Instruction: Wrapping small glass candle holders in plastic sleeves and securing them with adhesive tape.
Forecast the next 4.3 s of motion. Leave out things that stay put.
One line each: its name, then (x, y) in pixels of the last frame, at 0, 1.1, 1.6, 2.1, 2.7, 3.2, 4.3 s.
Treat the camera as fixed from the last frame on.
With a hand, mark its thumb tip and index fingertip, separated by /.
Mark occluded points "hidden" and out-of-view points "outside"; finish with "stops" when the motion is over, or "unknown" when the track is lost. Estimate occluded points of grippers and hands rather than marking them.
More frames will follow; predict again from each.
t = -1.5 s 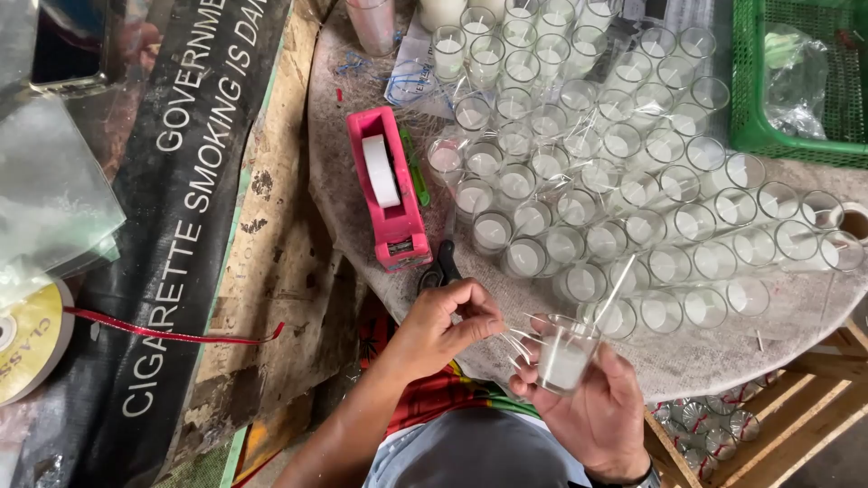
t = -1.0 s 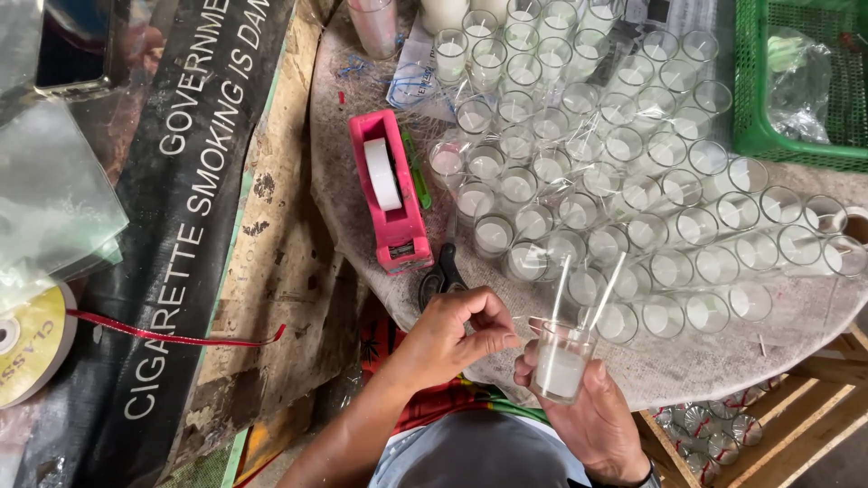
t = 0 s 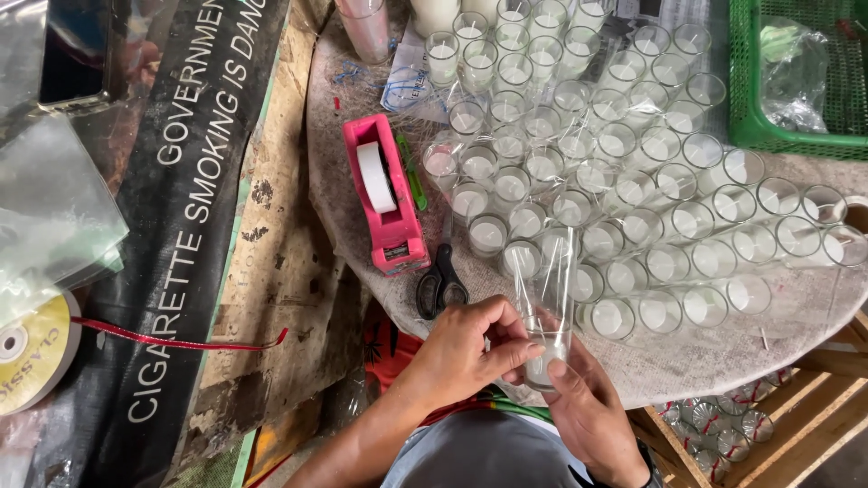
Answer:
small glass candle: (545, 355) (545, 354) (553, 356) (593, 352) (578, 349) (572, 350) (560, 354)
clear plastic sleeve: (545, 291) (527, 295) (537, 288) (585, 289) (570, 284) (557, 287) (546, 293)
left hand: (541, 348)/(516, 344) (537, 354)/(509, 354) (544, 355)/(516, 352) (386, 247)/(362, 245) (400, 274)/(398, 279) (354, 319)/(351, 329) (549, 362)/(516, 360)
right hand: (556, 365)/(538, 309) (551, 372)/(533, 316) (542, 381)/(540, 315) (590, 378)/(581, 319) (578, 373)/(575, 317) (587, 367)/(549, 317) (567, 383)/(556, 320)

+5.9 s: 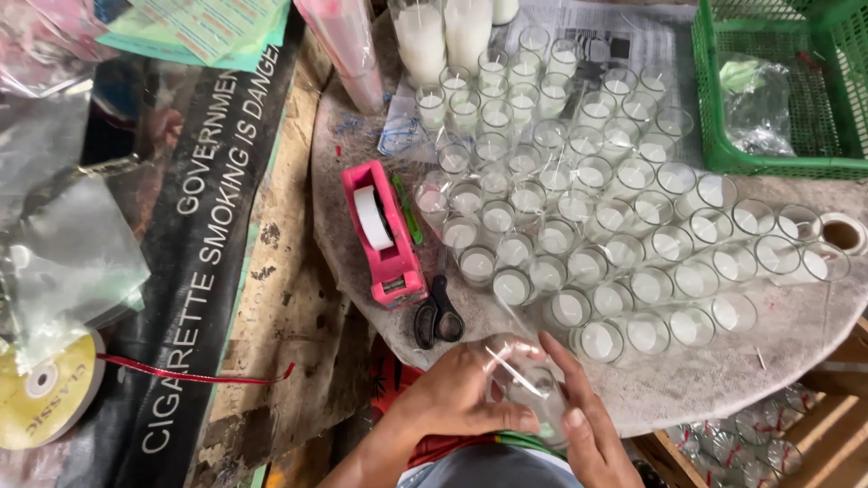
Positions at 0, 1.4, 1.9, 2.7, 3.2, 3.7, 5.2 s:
small glass candle: hidden hidden hidden (558, 411) (545, 357) (542, 362) (546, 378)
clear plastic sleeve: hidden hidden hidden hidden hidden (70, 243) (527, 353)
tall glass candle: (467, 30) outside (466, 29) stops
left hand: (535, 426)/(538, 357) (493, 26)/outside (502, 102)/(496, 103) (558, 421)/(556, 397) (216, 287)/(213, 286) (119, 251)/(109, 270) (473, 335)/(470, 328)

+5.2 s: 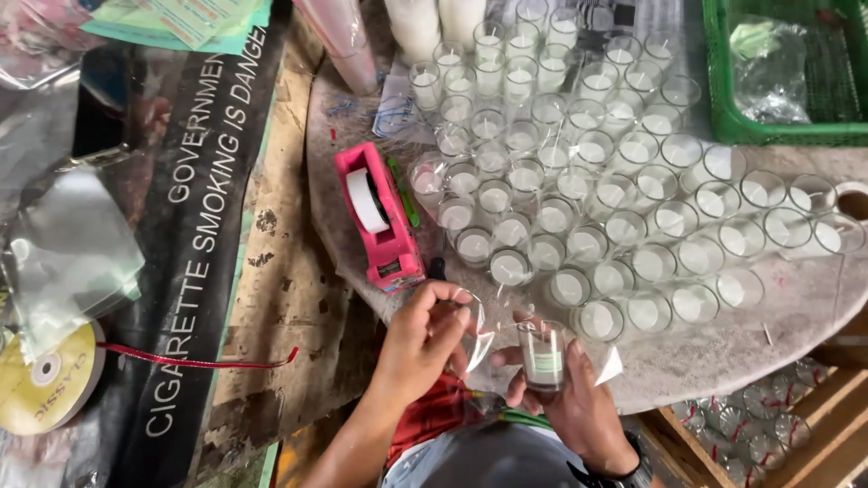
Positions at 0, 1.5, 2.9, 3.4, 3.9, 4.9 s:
small glass candle: (542, 357) (541, 354) (527, 354) (508, 362) (511, 365) (526, 359)
clear plastic sleeve: (522, 332) (507, 319) (510, 323) (502, 330) (505, 343) (508, 331)
left hand: (468, 315)/(465, 308) (388, 288)/(391, 284) (360, 287)/(358, 287) (515, 367)/(504, 370) (527, 368)/(520, 358) (446, 343)/(431, 273)
right hand: (572, 338)/(517, 313) (567, 377)/(534, 321) (547, 375)/(518, 329) (525, 390)/(515, 328) (519, 391)/(506, 323) (537, 391)/(514, 318)

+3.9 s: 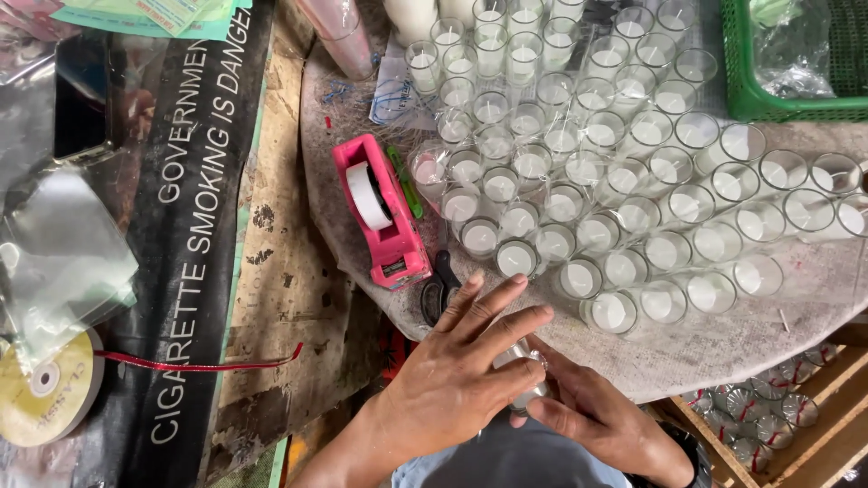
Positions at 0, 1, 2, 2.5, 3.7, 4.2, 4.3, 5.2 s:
small glass candle: (522, 375) (538, 370) (572, 365) (562, 352) (548, 356) (549, 345) (546, 350) (546, 357)
clear plastic sleeve: (515, 352) (519, 340) (516, 318) (506, 299) (531, 303) (550, 302) (553, 303) (540, 306)
left hand: (539, 380)/(532, 370) (454, 362)/(435, 283) (441, 305)/(449, 310) (438, 280)/(440, 281) (480, 287)/(465, 257) (476, 277)/(448, 247) (478, 274)/(448, 244) (481, 303)/(480, 278)
right hand: (531, 403)/(515, 328) (551, 407)/(524, 324) (634, 342)/(546, 336) (597, 340)/(541, 335) (570, 353)/(540, 331) (561, 339)/(535, 329) (554, 348)/(529, 330) (543, 361)/(521, 329)

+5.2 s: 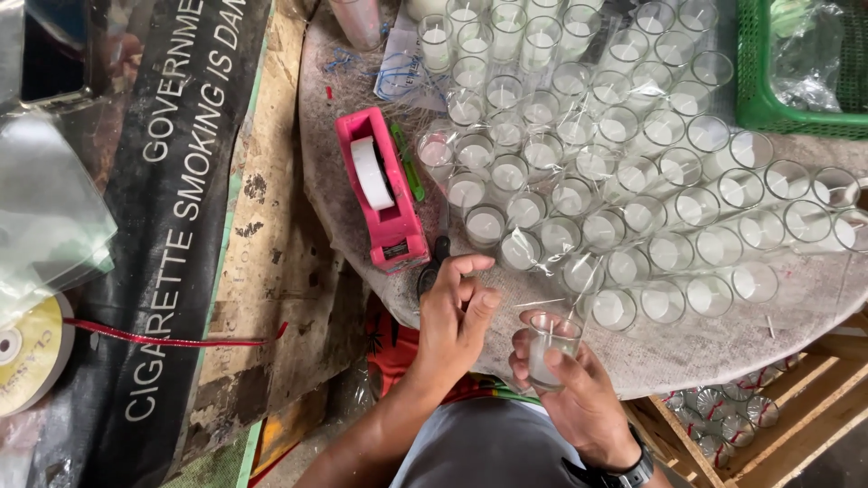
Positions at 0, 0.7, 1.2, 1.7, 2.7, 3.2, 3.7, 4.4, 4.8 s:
small glass candle: (552, 350) (559, 344) (556, 350) (542, 340) (539, 334) (546, 337) (549, 336) (539, 324) (541, 320)
clear plastic sleeve: (549, 298) (549, 300) (541, 316) (546, 282) (540, 274) (533, 280) (529, 276) (529, 272) (534, 266)
left hand: (493, 291)/(489, 266) (513, 331)/(499, 332) (510, 329)/(498, 326) (519, 341)/(508, 332) (533, 335)/(508, 338) (533, 345)/(511, 348) (479, 312)/(465, 320) (385, 256)/(383, 263) (392, 275)/(390, 282)
right hand: (551, 354)/(526, 321) (580, 347)/(544, 315) (573, 361)/(543, 320) (574, 334)/(542, 315) (530, 363)/(523, 315) (543, 364)/(521, 325) (545, 358)/(540, 309) (532, 346)/(538, 300) (537, 341)/(533, 300)

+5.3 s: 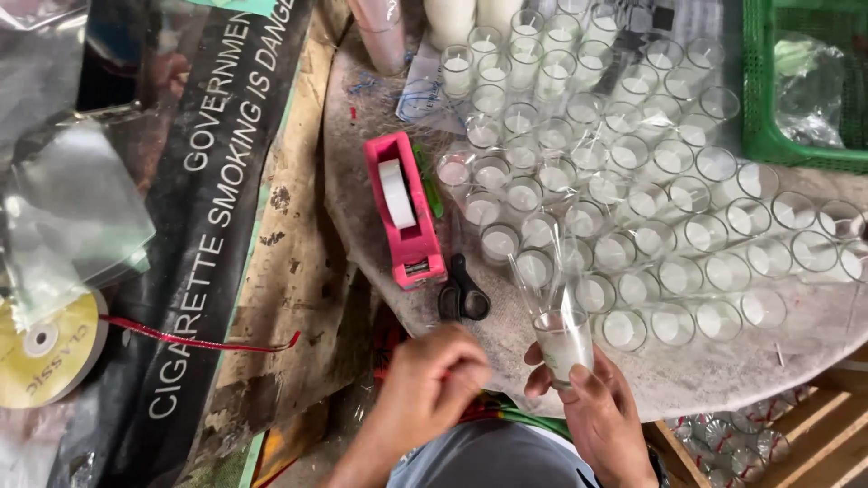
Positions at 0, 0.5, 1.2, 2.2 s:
small glass candle: (564, 348) (573, 355) (570, 364) (593, 389)
clear plastic sleeve: (549, 285) (556, 287) (568, 299) (573, 317)
left hand: (484, 359)/(479, 370) (559, 368)/(520, 363) (570, 381)/(533, 373) (596, 412)/(577, 346)
right hand: (578, 365)/(541, 334) (578, 384)/(546, 354) (596, 366)/(567, 333) (641, 385)/(581, 331)

